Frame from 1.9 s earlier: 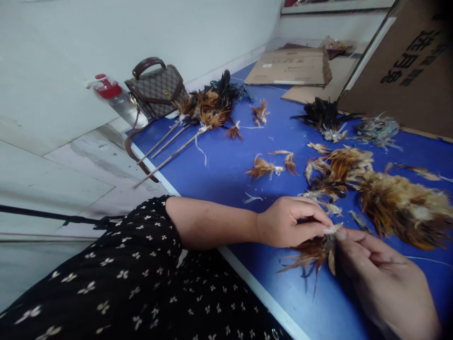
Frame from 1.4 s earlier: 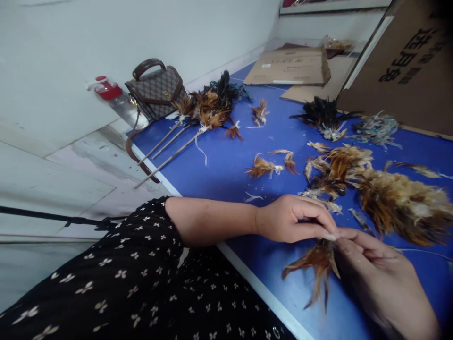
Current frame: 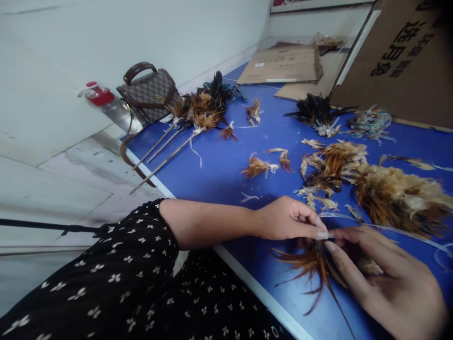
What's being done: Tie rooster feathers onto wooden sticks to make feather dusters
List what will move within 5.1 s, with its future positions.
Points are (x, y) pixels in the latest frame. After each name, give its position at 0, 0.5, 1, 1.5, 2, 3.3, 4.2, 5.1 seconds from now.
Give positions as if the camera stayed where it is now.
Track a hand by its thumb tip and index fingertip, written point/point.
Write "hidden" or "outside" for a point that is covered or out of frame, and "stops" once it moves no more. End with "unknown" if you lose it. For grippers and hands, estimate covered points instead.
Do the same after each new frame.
brown feather bundle: (314, 259) (311, 258) (298, 250) (318, 239) (306, 249) (296, 254) (300, 259) (296, 250)
white plastic string: (347, 219) (345, 221) (338, 223) (339, 226) (342, 229) (339, 232) (368, 231) (338, 221)
left hand: (337, 253)/(326, 239) (331, 255)/(317, 234) (325, 251)/(314, 235) (325, 237)/(319, 236) (325, 233)/(320, 235) (338, 259)/(318, 238) (338, 249)/(320, 234) (338, 246)/(319, 235)
right hand: (335, 251)/(336, 245) (330, 250)/(328, 245) (324, 238)/(326, 233) (326, 236)/(325, 229) (328, 237)/(331, 240) (332, 241)/(342, 256) (328, 244)/(327, 245) (325, 243)/(334, 255)

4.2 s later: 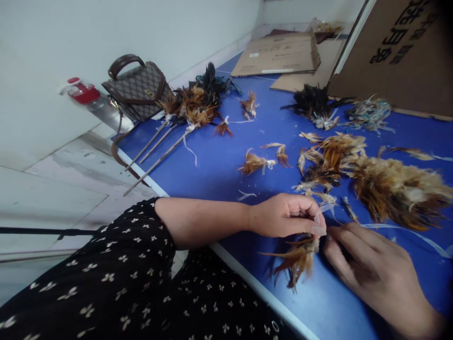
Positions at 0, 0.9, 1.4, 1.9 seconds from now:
brown feather bundle: (299, 257) (295, 248) (294, 243) (311, 240)
white plastic string: (368, 226) (337, 216) (336, 214) (329, 214)
left hand: (338, 247)/(319, 230) (337, 243)/(318, 231) (334, 235)/(316, 229) (316, 215)/(329, 213)
right hand: (327, 240)/(326, 240) (324, 238)/(333, 251) (325, 234)/(334, 248) (341, 230)/(337, 228)

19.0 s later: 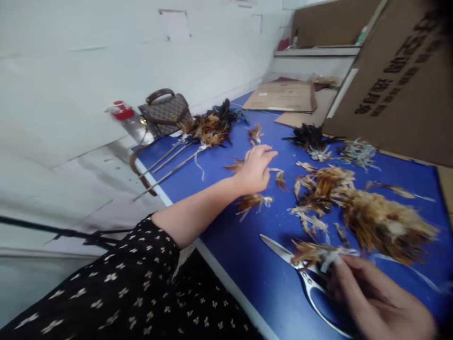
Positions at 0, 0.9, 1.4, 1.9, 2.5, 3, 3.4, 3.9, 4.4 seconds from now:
brown feather bundle: hidden (314, 257) (320, 254) (313, 245) (308, 251) (307, 248) (307, 235) (317, 232) (323, 248)
white plastic string: hidden (320, 260) (320, 253) (313, 264) (323, 242) (322, 249) (324, 251) (325, 250) (328, 265)
left hand: (266, 172)/(278, 158) (319, 257)/(326, 254) (318, 257)/(329, 261) (321, 251)/(319, 245) (335, 249)/(321, 245) (329, 247)/(317, 238) (320, 239)/(314, 235) (333, 245)/(323, 237) (329, 256)/(324, 251)

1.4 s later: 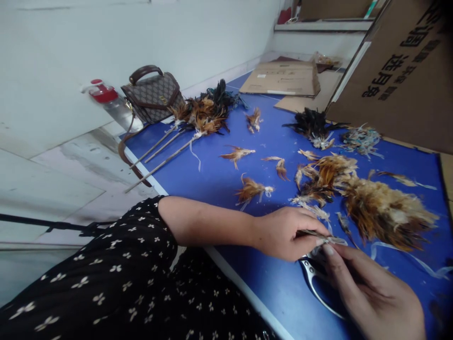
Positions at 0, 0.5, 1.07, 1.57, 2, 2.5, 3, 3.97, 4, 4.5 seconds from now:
brown feather bundle: (322, 244) (315, 235) (309, 241) (309, 238) (309, 225) (319, 222) (326, 238) (309, 213) (309, 213) (303, 215)
white plastic string: (322, 243) (315, 253) (326, 232) (325, 239) (326, 240) (328, 240) (330, 255) (329, 243) (328, 244) (334, 243)
left hand: (320, 247)/(332, 251) (323, 241)/(321, 235) (340, 240)/(323, 235) (332, 237)/(318, 228) (322, 229)/(316, 224) (339, 236)/(326, 227) (332, 246)/(327, 242) (313, 218)/(309, 218) (313, 218)/(308, 218) (332, 209)/(308, 215)

